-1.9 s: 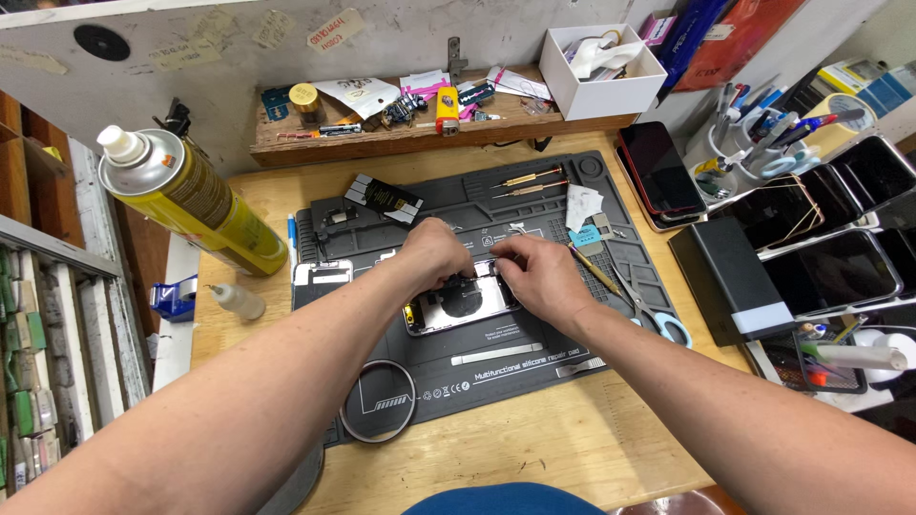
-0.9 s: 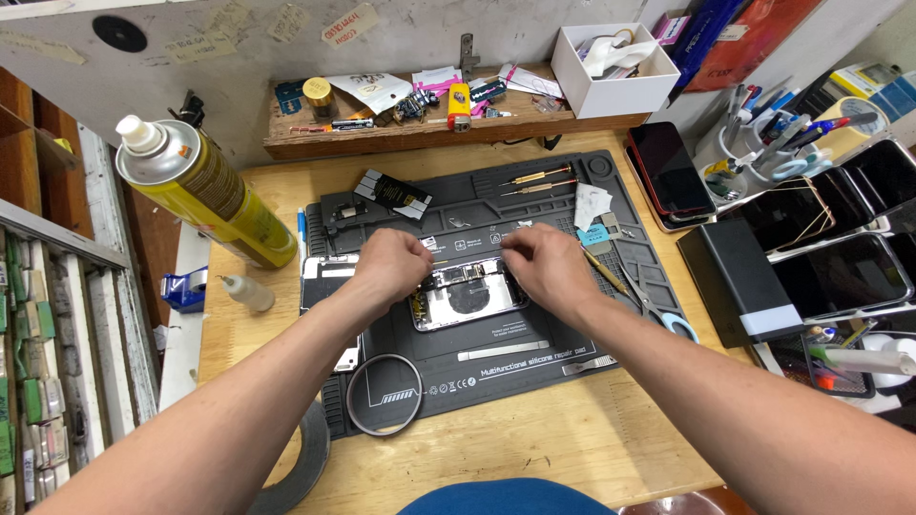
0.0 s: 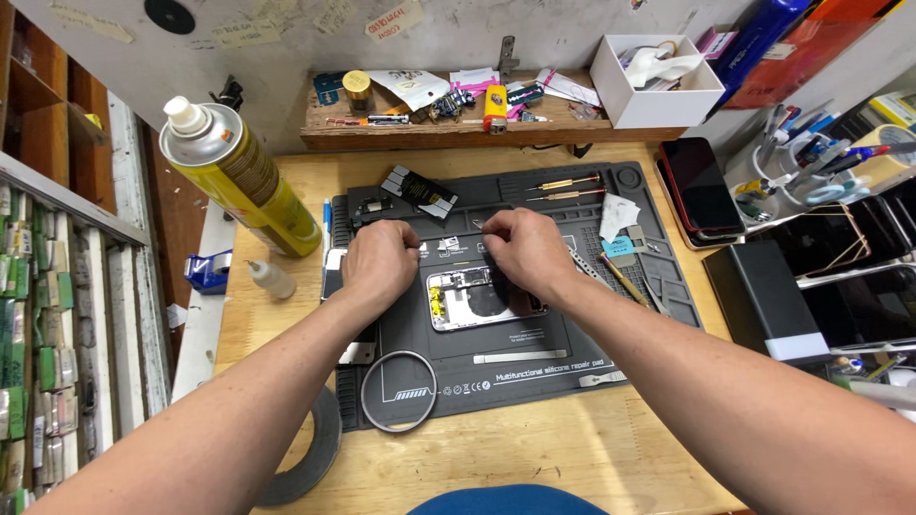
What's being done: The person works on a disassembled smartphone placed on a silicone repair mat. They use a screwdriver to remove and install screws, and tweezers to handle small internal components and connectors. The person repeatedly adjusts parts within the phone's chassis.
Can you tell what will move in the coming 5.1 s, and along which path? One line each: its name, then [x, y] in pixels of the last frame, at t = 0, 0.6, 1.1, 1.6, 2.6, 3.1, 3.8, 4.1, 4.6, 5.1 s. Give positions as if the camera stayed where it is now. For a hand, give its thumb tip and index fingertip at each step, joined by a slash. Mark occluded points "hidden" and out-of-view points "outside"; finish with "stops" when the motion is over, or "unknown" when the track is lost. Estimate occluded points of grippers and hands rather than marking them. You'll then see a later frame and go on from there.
small metal bracket: [422, 250] hidden hidden [487, 269] [497, 264] [496, 266] [498, 268] [494, 267] [491, 271] [492, 276]
left hand: [410, 253]/[414, 248] [413, 252]/[410, 246] [429, 235]/[440, 227] [476, 265]/[482, 255] [492, 272]/[494, 272] [483, 266]/[478, 254] [488, 267]/[490, 263] [487, 274]/[484, 263] [483, 275]/[485, 265] [485, 281]/[486, 274]
right hand: [487, 238]/[487, 229] [520, 246]/[520, 240] [531, 250]/[529, 243] [492, 276]/[493, 264] [502, 267]/[496, 261] [507, 269]/[498, 268] [505, 267]/[496, 265] [502, 271]/[494, 265] [504, 279]/[496, 272] [499, 290]/[495, 287]

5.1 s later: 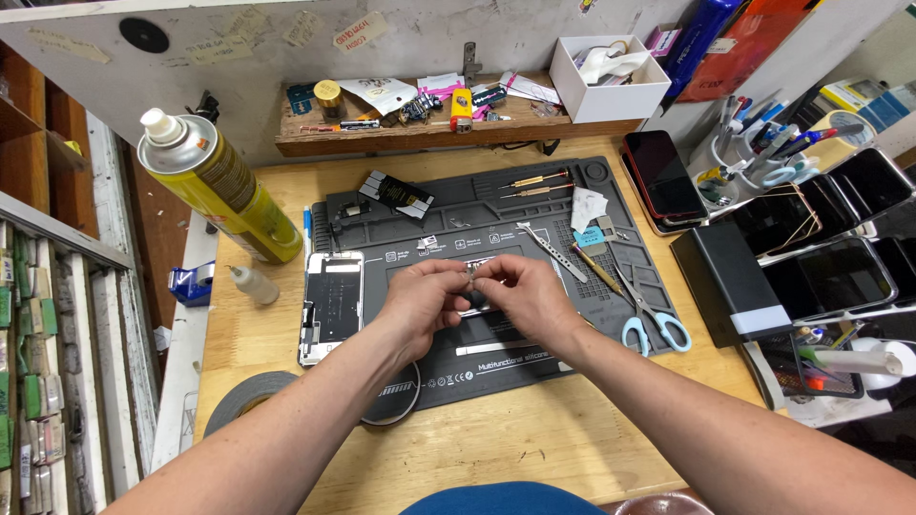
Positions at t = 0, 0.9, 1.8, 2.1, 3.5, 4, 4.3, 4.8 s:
left hand: [462, 276]/[464, 269] [457, 265]/[461, 252] [463, 259]/[467, 255] stops
right hand: [476, 283]/[473, 281] [486, 275]/[485, 270] [488, 273]/[490, 268] [487, 272]/[490, 267] [487, 273]/[488, 265] [488, 273]/[489, 268] [495, 271]/[490, 263] [487, 273]/[490, 264]

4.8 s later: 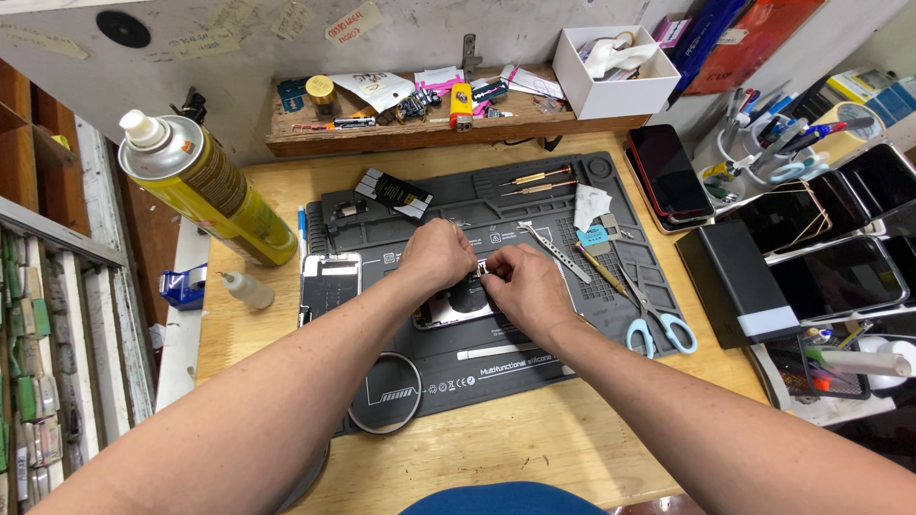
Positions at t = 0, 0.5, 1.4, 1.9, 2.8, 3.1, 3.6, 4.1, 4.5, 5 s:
right hand: [488, 278]/[491, 268] [482, 275]/[490, 270] [491, 287]/[480, 267] [485, 298]/[478, 274] [485, 295]/[479, 275] [483, 298]/[478, 272] [485, 299]/[478, 274] [482, 297]/[478, 278] [481, 298]/[482, 287] [497, 287]/[485, 274]

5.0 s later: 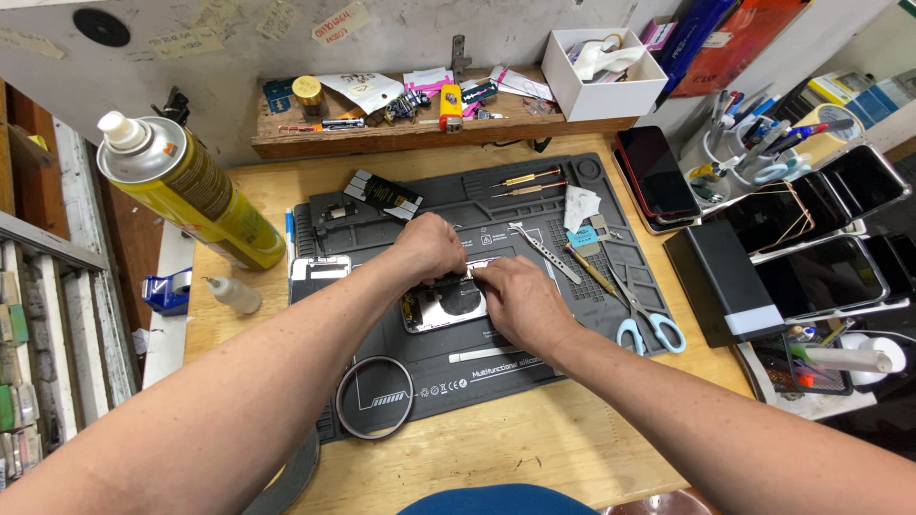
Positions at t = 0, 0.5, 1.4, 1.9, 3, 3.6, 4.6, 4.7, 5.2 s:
left hand: [467, 267]/[458, 265] [468, 271]/[457, 265] [459, 286]/[457, 277] [479, 308]/[460, 290] [487, 305]/[466, 290] [484, 305]/[467, 286] [416, 252]/[412, 241] [415, 251]/[414, 240] [413, 248]/[414, 234]
right hand: [489, 287]/[477, 275] [500, 270]/[494, 260] [522, 267]/[517, 261] [519, 275]/[516, 267] [510, 271]/[516, 268] stops

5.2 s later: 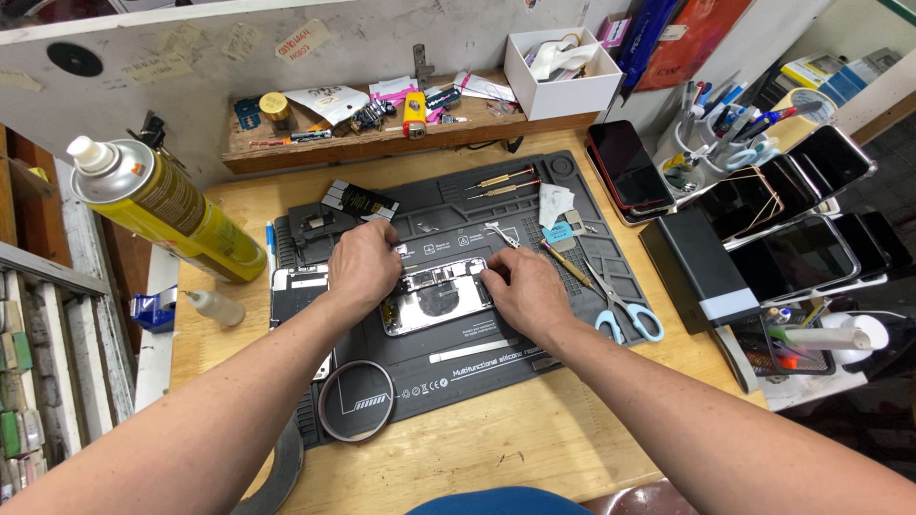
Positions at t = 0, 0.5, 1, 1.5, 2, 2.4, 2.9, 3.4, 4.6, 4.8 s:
small silver shield plate: [401, 249] [401, 249] [401, 249] [402, 255] [406, 259] [405, 253] hidden hidden [399, 277] [416, 263]
left hand: [391, 255]/[392, 241] [389, 252]/[396, 237] [362, 257]/[368, 246] [371, 294]/[370, 282] [393, 265]/[388, 249] [389, 259]/[391, 256] [357, 312]/[361, 310] [357, 320]/[352, 310] [360, 299]/[369, 290] [377, 299]/[370, 286]
right hand: [485, 274]/[491, 270] [485, 273]/[491, 270] [437, 252]/[441, 243] [408, 257]/[414, 250] [413, 258]/[415, 250] [411, 258]/[408, 243] [411, 260]/[407, 252] [419, 236]/[419, 228] [405, 279]/[405, 265] [420, 268]/[422, 256]

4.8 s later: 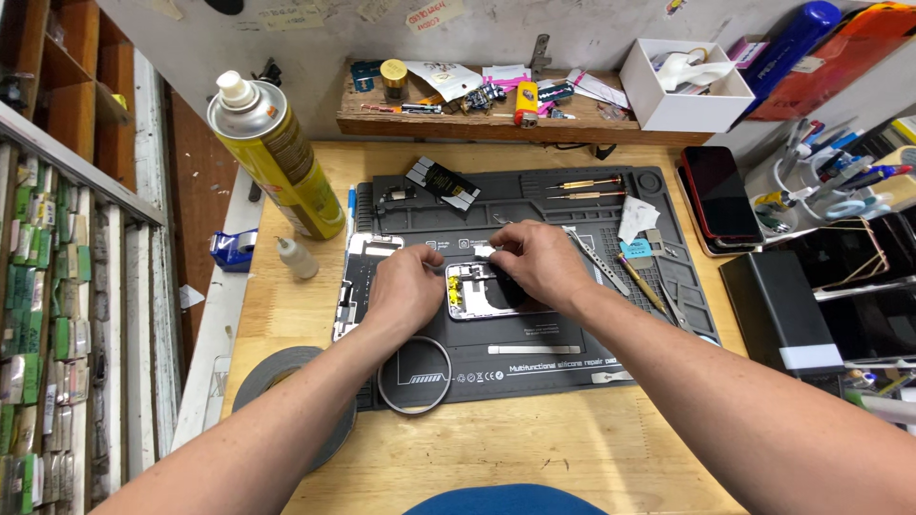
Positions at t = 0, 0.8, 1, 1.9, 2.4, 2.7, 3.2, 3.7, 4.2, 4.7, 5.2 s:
small silver shield plate: [484, 250] [510, 244] [516, 244] [470, 261] [471, 265] [475, 254] [514, 237] stops
left hand: [444, 278]/[437, 264] [472, 331]/[452, 275] [468, 321]/[453, 265] [446, 276]/[448, 257] [443, 273]/[447, 257] [444, 272]/[448, 257] [480, 321]/[472, 280] [487, 323]/[467, 297] [469, 282]/[460, 293] [495, 323]/[500, 277] [510, 326]/[515, 280]
right hand: [493, 256]/[495, 245] [518, 251]/[523, 240] [524, 250]/[528, 241] [480, 269]/[483, 257] [481, 272]/[485, 261] [484, 260]/[489, 248] [521, 244]/[528, 237] [525, 246]/[530, 238] [533, 231]/[545, 233] [624, 267]/[629, 260] [664, 280]/[670, 275]

